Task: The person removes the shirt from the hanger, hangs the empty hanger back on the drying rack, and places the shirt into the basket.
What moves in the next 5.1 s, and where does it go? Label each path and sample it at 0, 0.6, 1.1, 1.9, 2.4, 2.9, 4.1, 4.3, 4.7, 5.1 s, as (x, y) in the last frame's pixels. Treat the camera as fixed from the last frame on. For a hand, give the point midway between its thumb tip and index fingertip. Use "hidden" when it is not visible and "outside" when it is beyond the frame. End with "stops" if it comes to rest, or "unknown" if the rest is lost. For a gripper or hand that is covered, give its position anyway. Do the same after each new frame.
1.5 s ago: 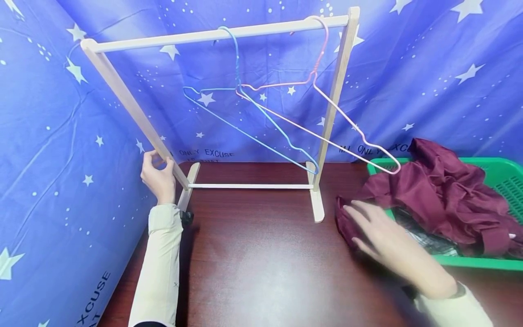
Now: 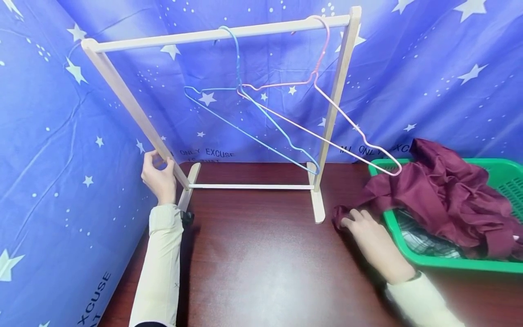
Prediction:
maroon shirt: (443, 199) (448, 198) (444, 188) (447, 189) (446, 193) (445, 190) (437, 195) (435, 197) (432, 200) hidden
right hand: (359, 227) (382, 208) (443, 194) (433, 210) (430, 219) (437, 213) (439, 174) (436, 187) (432, 199) unknown

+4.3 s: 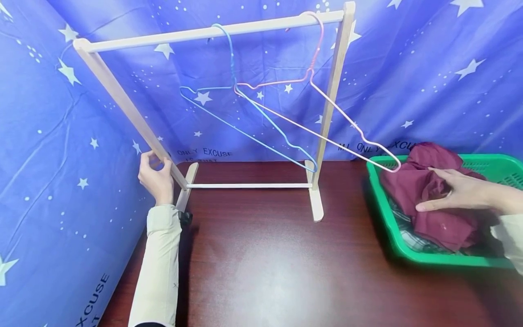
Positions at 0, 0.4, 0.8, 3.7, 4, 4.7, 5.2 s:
right hand: (434, 184) (430, 196) unknown

